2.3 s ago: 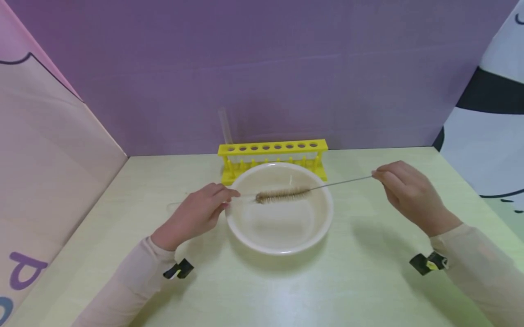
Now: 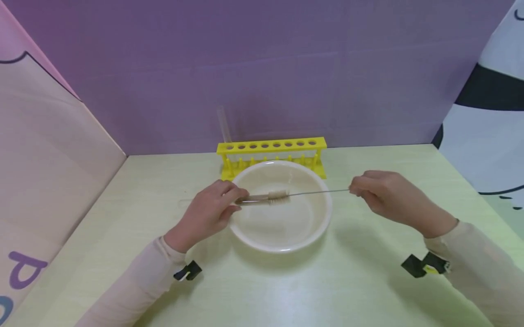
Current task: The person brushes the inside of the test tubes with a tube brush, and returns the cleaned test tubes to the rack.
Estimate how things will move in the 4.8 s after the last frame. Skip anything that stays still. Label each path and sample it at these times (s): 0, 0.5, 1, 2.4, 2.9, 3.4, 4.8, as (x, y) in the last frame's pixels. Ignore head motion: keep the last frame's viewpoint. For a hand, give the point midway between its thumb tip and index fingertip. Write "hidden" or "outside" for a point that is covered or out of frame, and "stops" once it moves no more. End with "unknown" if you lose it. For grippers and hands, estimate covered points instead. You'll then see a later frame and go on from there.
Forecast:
wire tube brush with tan bristles: (293, 194) (287, 195) (283, 198) (272, 201) (264, 199) (258, 200) (251, 203)
clear glass test tube: (224, 201) (224, 201) (227, 199) (236, 201) (239, 200) (242, 201) (244, 203)
left hand: (244, 202) (247, 201) (249, 200) (258, 202) (263, 200) (265, 199) (268, 202)
right hand: (356, 196) (352, 199) (347, 206) (332, 205) (321, 198) (314, 198) (304, 205)

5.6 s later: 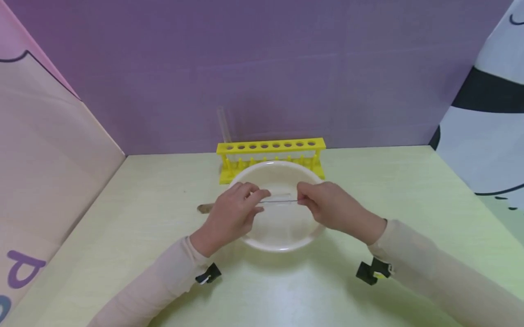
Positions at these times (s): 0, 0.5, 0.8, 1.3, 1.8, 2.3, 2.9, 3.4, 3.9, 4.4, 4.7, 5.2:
wire tube brush with tan bristles: (251, 203) (250, 202) (254, 203) (261, 203) (267, 206) (275, 206) (279, 204) (285, 200) (291, 199) (294, 197) (297, 196) (303, 193)
clear glass test tube: (244, 203) (244, 204) (248, 208) (252, 210) (254, 211) (255, 212) (253, 213) (249, 211) (245, 211) (243, 211) (243, 209) (239, 208)
right hand: (302, 204) (308, 199) (311, 192) (316, 189) (322, 192) (332, 192) (338, 189) (345, 186) (351, 184) (356, 183) (360, 182) (366, 179)

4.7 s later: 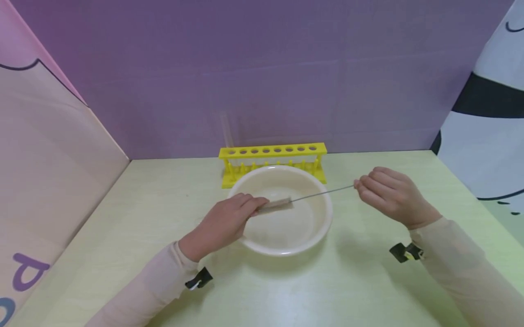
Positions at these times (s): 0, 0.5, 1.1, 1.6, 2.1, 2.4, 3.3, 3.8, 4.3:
wire tube brush with tan bristles: (298, 199) (304, 197) (308, 194) (314, 192) (318, 191) (316, 191) (324, 182) (321, 186) hidden
clear glass test tube: (245, 213) (241, 211) (232, 211) (227, 210) (221, 210) (220, 209) (215, 205) (206, 200) hidden
left hand: (262, 207) (259, 207) (250, 205) (243, 206) (241, 207) (240, 208) (230, 204) (224, 198) unknown
right hand: (360, 185) (366, 182) (372, 178) (378, 178) (385, 177) (382, 177) (394, 165) (387, 171) unknown

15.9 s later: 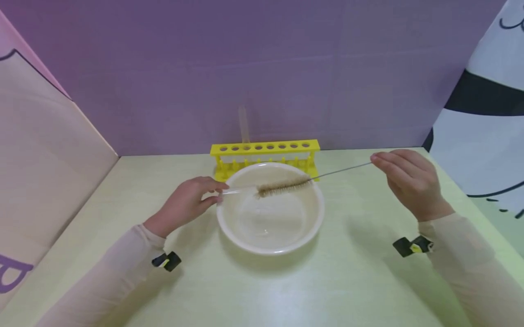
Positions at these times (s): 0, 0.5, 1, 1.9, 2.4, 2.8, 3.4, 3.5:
right hand: (382, 160) (380, 161) (383, 158) (383, 158) (384, 160) (380, 159) (372, 162) (371, 162)

